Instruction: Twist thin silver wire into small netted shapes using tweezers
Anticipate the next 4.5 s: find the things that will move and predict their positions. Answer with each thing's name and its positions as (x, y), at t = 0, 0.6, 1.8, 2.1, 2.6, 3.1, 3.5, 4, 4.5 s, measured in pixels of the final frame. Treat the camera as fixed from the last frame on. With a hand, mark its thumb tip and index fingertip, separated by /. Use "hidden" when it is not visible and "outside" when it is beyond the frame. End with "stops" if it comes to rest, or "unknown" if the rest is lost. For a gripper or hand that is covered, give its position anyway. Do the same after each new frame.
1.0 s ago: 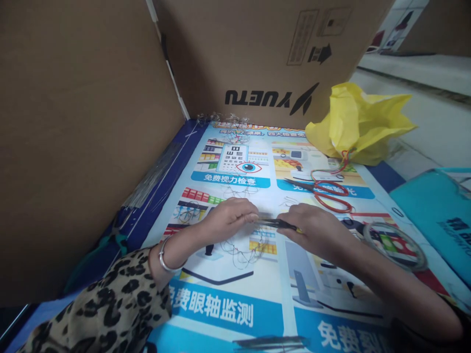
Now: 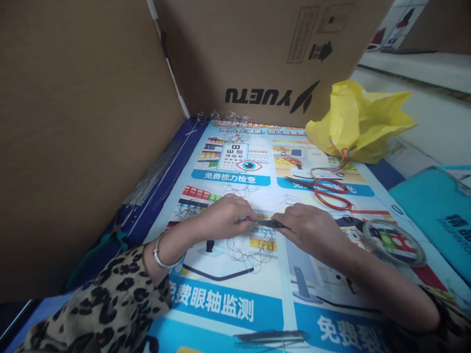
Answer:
silver wire net: (247, 245) (248, 243) (240, 240) (241, 239) (241, 237) stops
left hand: (249, 221)/(257, 226) (249, 219)/(256, 222) (256, 211)/(255, 219) (257, 215)/(257, 222) (257, 215)/(257, 216) (255, 210)/(255, 213) (256, 210)/(256, 214) (256, 209)/(257, 212) (255, 215)/(257, 217)
right hand: (277, 226)/(277, 224) (278, 225)/(278, 223) (275, 230)/(271, 225) (275, 232)/(269, 225) (273, 229)/(268, 223) (270, 228)/(269, 226) (268, 228)/(268, 228) (268, 226)/(270, 230) (269, 225)/(272, 229)

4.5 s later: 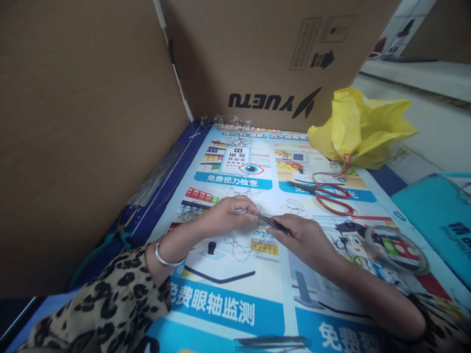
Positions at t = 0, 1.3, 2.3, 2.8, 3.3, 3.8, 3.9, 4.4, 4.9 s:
silver wire net: (245, 239) (248, 243) (249, 243) (250, 242) (251, 241) (252, 240) (252, 240) (255, 241) (256, 243)
right hand: (271, 229)/(274, 232) (277, 227)/(274, 219) (275, 227)/(274, 222) (275, 230)/(275, 236) (275, 228)/(274, 225) (280, 227)/(277, 220) (281, 226)/(277, 219) (286, 227)/(277, 215) (280, 229)/(274, 221)

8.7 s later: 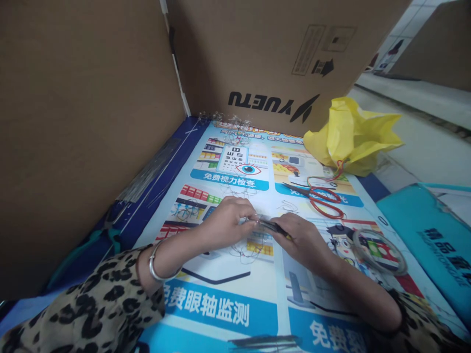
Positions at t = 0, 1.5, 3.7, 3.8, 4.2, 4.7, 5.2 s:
black pliers with yellow handles: (277, 228) (311, 210) (322, 217) (321, 215) (314, 215) (319, 215) (317, 218)
left hand: (256, 222)/(257, 227) (251, 218)/(253, 215) (251, 211)/(252, 216) stops
right hand: (271, 231)/(269, 228) (305, 214)/(307, 211) (326, 215)/(328, 220) (325, 215)/(327, 220) (325, 215)/(322, 218) (326, 215)/(331, 221) (336, 220)/(333, 225)

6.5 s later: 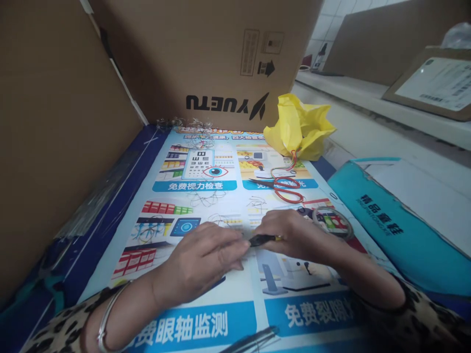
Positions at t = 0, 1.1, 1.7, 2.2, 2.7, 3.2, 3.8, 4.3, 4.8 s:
black pliers with yellow handles: (262, 239) (247, 259) (247, 239) (257, 235) (240, 267) (239, 264) (239, 263) (238, 262) (238, 266)
short silver wire strand: hidden hidden (230, 242) (226, 231) (224, 241) (223, 240) (225, 241) stops
left hand: (235, 263)/(249, 249) (223, 251)/(228, 259) (229, 234)/(232, 243) (216, 229)/(223, 231) (215, 239)/(219, 238) (219, 246)/(225, 241) (220, 249)/(226, 245) (221, 250)/(227, 247) (222, 244)/(220, 247)
right hand: (260, 242)/(257, 244) (240, 272)/(238, 262) (234, 247)/(238, 252) (243, 246)/(235, 246) (230, 277)/(233, 302) (229, 275)/(235, 298) (229, 274)/(236, 297) (229, 274)/(236, 299) (229, 282)/(240, 302)

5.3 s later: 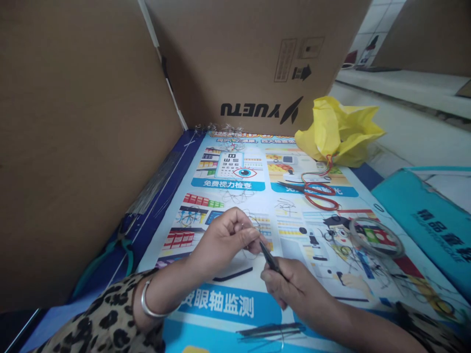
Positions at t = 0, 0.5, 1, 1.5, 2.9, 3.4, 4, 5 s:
black pliers with yellow handles: (270, 261) (273, 246) (266, 254) (266, 252) (268, 251) (269, 255) (269, 266) (271, 252)
short silver wire strand: (258, 239) (255, 223) (253, 228) (254, 229) (256, 231) (254, 236) (250, 249) (250, 248)
left hand: (260, 230)/(249, 233) (250, 221)/(258, 223) (249, 225)/(257, 221) (250, 227)/(256, 220) (251, 236)/(258, 233) (250, 236)/(257, 237) (251, 248)/(248, 263) (243, 250)/(239, 259)
right hand: (260, 270)/(273, 292) (266, 254)/(273, 279) (258, 259)/(267, 284) (258, 256)/(266, 281) (261, 255)/(268, 280) (259, 260)/(272, 282) (263, 279)/(285, 297) (274, 256)/(281, 255)

